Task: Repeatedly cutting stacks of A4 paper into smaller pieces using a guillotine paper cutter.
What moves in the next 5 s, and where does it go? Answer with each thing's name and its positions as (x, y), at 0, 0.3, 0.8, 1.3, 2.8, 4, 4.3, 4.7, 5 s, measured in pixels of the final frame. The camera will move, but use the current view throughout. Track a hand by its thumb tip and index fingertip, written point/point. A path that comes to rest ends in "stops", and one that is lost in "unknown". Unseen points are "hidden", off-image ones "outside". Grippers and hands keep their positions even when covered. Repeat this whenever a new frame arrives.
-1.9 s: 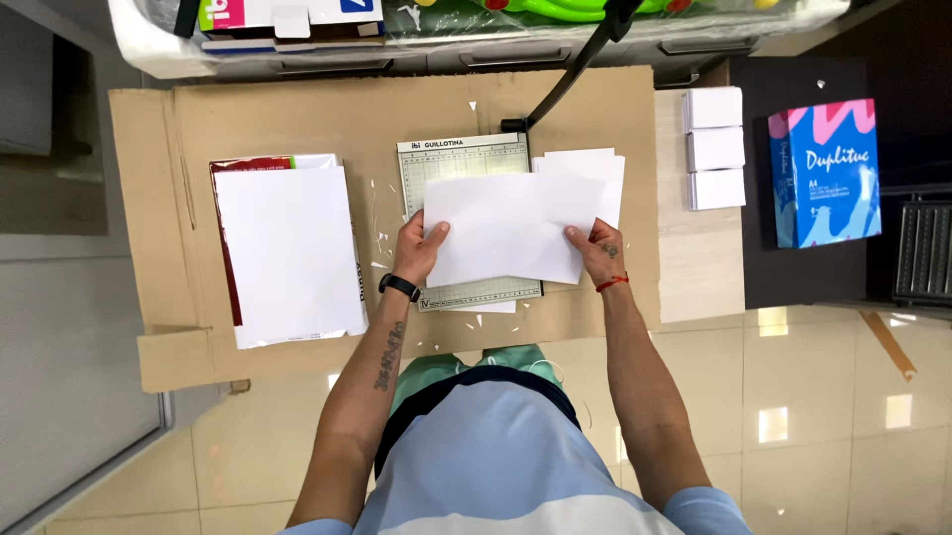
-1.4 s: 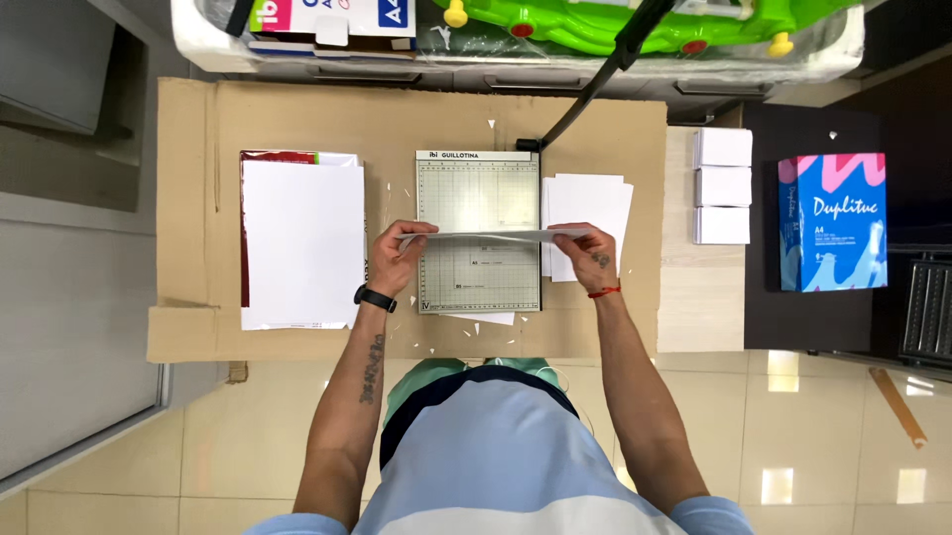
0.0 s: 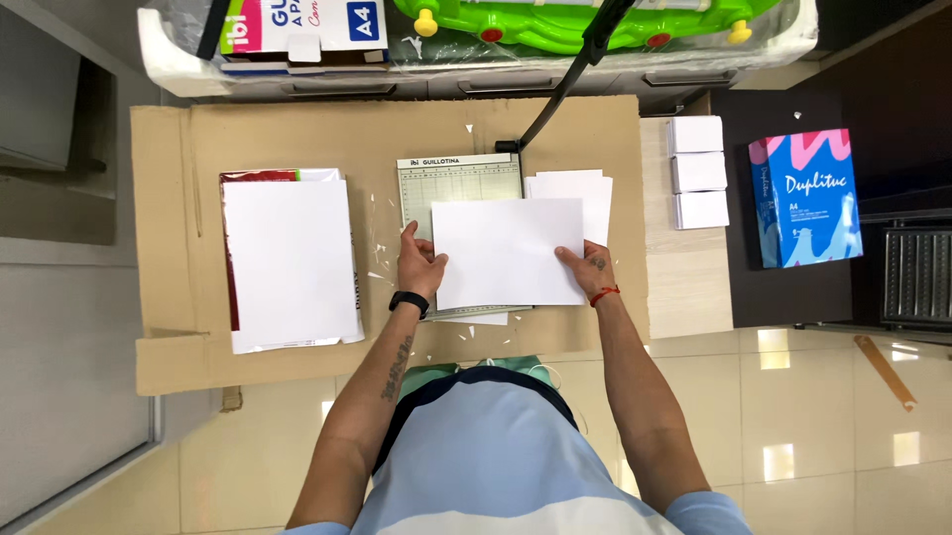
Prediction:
black guillotine blade arm: (577, 68) (577, 68) (577, 68) (577, 68) (577, 68) (525, 254) (522, 252) (524, 251) (537, 253)
thin bunch of white sheets: (509, 253) (530, 235) (534, 217) (534, 216) (530, 220) (495, 216) (493, 217) stops
left hand: (442, 256)/(414, 224) (486, 240)/(486, 208) (505, 224)/(492, 195) (507, 225)/(495, 195) (520, 223)/(503, 189) (514, 233)/(513, 194) stops
right hand: (551, 247)/(558, 246) (567, 231)/(574, 232) (566, 215)/(572, 216) (566, 214)/(572, 215) (579, 165)/(582, 158) (522, 347)/(524, 348) (516, 345)/(519, 346) (518, 342)/(523, 344) (535, 310)/(548, 331)

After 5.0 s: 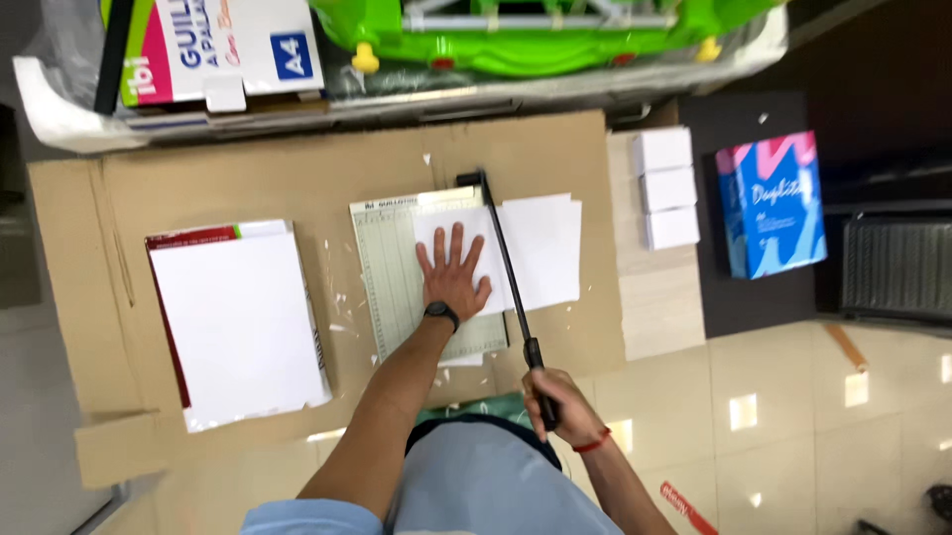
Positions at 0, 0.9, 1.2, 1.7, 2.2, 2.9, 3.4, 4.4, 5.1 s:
black guillotine blade arm: (518, 305) (544, 131) stops
thin bunch of white sheets: (461, 259) (460, 269) (481, 265) (537, 262) hidden hidden hidden hidden hidden
white A4 sheet: hidden hidden hidden hidden (245, 330) (222, 334) (215, 336) (210, 336) (192, 363)
left hand: (487, 280)/(480, 234) (483, 287)/(472, 240) (510, 279)/(497, 238) (521, 337)/(516, 301) (412, 391)/(409, 376) (287, 430)/(279, 415) (275, 417)/(261, 403) (279, 415)/(262, 398) (234, 418)/(219, 403)
right hand: (521, 378)/(536, 399) (502, 268)/(502, 278) (516, 288)/(514, 289) (568, 293)/(579, 302) (401, 382)/(419, 374) (298, 397)/(284, 381) (294, 398)/(276, 379) (279, 405)/(258, 383) (274, 360)/(257, 369)

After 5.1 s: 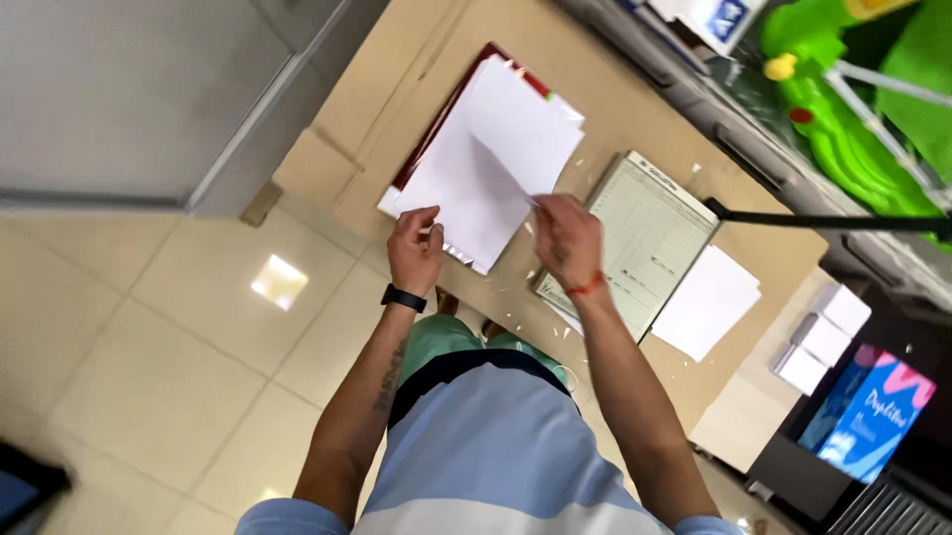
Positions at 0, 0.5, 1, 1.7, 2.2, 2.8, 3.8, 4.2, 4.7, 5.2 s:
black guillotine blade arm: (840, 223) (840, 223) (840, 223) (840, 223) (840, 223) (840, 223) (840, 223) (941, 254) (692, 314) (679, 310)
white A4 sheet: (503, 160) (695, 298) (695, 312) (709, 295) (710, 293) (713, 291) (737, 297) (735, 297) (701, 277) (703, 275)
left hand: (437, 225)/(439, 205) (617, 238)/(601, 236) (644, 275)/(660, 239) (678, 283)/(693, 248) (679, 282)/(693, 248) (678, 283)/(692, 249) (707, 286)/(725, 252) (714, 288)/(730, 260) (696, 291)/(718, 263) (692, 295)/(717, 264)
right hand: (539, 211)/(525, 206) (721, 347)/(733, 340) (704, 347)/(706, 347) (708, 329)/(711, 330) (707, 325)/(708, 325) (710, 324)/(712, 327) (717, 347)/(709, 345) outside (661, 385)/(657, 396) (632, 394)/(629, 395)

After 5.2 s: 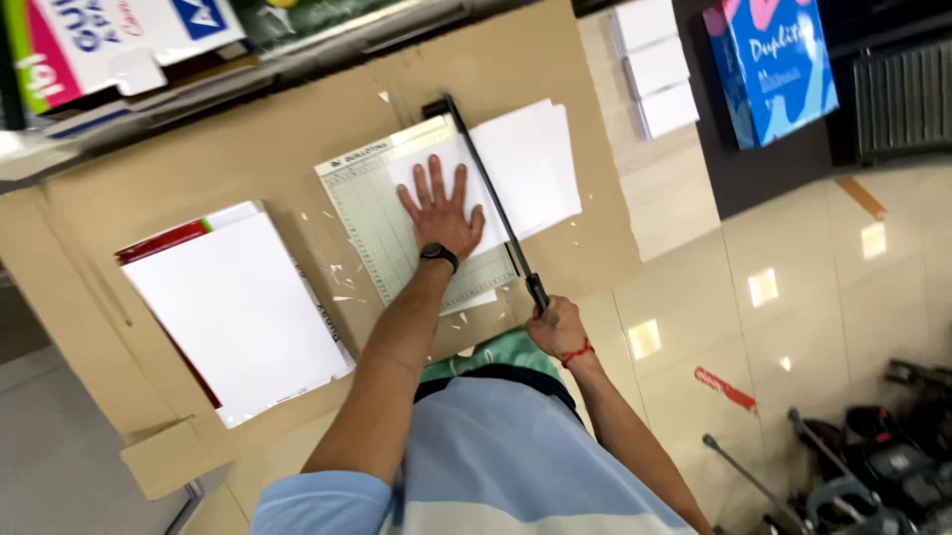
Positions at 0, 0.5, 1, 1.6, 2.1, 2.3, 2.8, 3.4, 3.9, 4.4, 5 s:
black guillotine blade arm: (498, 211) (486, 208) (497, 211) (487, 53) (479, 16) stops
white A4 sheet: (452, 201) (445, 196) (445, 193) (442, 203) (448, 203) (479, 199) hidden hidden hidden hidden hidden
pile of white half sheets: (528, 168) (528, 168) (528, 168) (528, 168) (528, 168) (528, 168) (511, 179) (581, 263) (577, 265) (419, 205) (418, 207)
left hand: (479, 207)/(463, 163) (476, 208)/(460, 164) (472, 204)/(456, 159) (471, 202)/(426, 156) (481, 212)/(445, 166) (510, 196)/(480, 157) (527, 169)/(518, 107) (587, 262)/(582, 218) (565, 273)/(559, 243) (374, 225)/(370, 211) (378, 231)/(372, 216)
right hand: (532, 322)/(533, 321) (517, 312)/(517, 317) (520, 320)/(533, 320) (540, 32)/(507, 94) (509, 206)/(502, 216) (509, 220)/(516, 231) (592, 204)/(593, 209) (623, 278)/(617, 276) (627, 276)/(633, 267) (461, 210)/(457, 195) (446, 216)/(445, 194)

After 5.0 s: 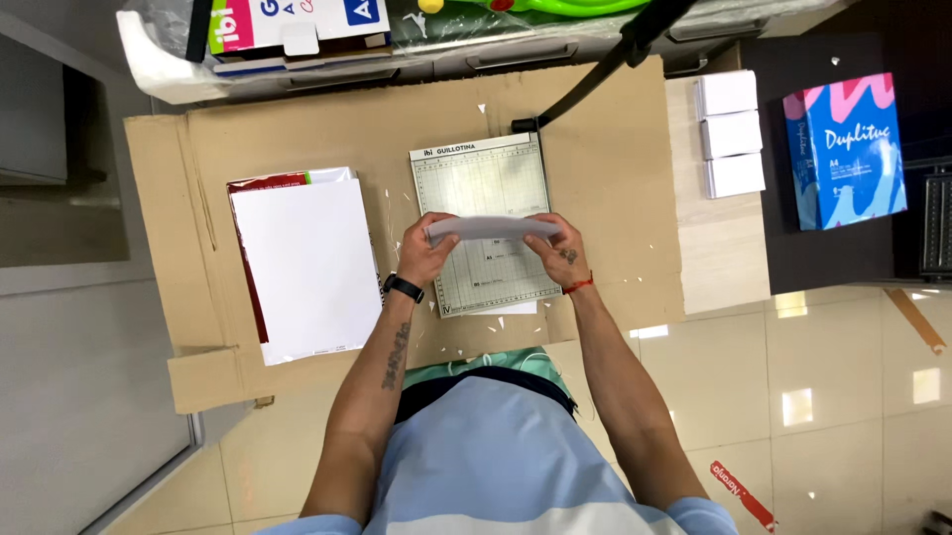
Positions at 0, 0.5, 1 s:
right hand: (522, 238)/(526, 218) (523, 235)/(527, 220) (537, 221)/(524, 220)

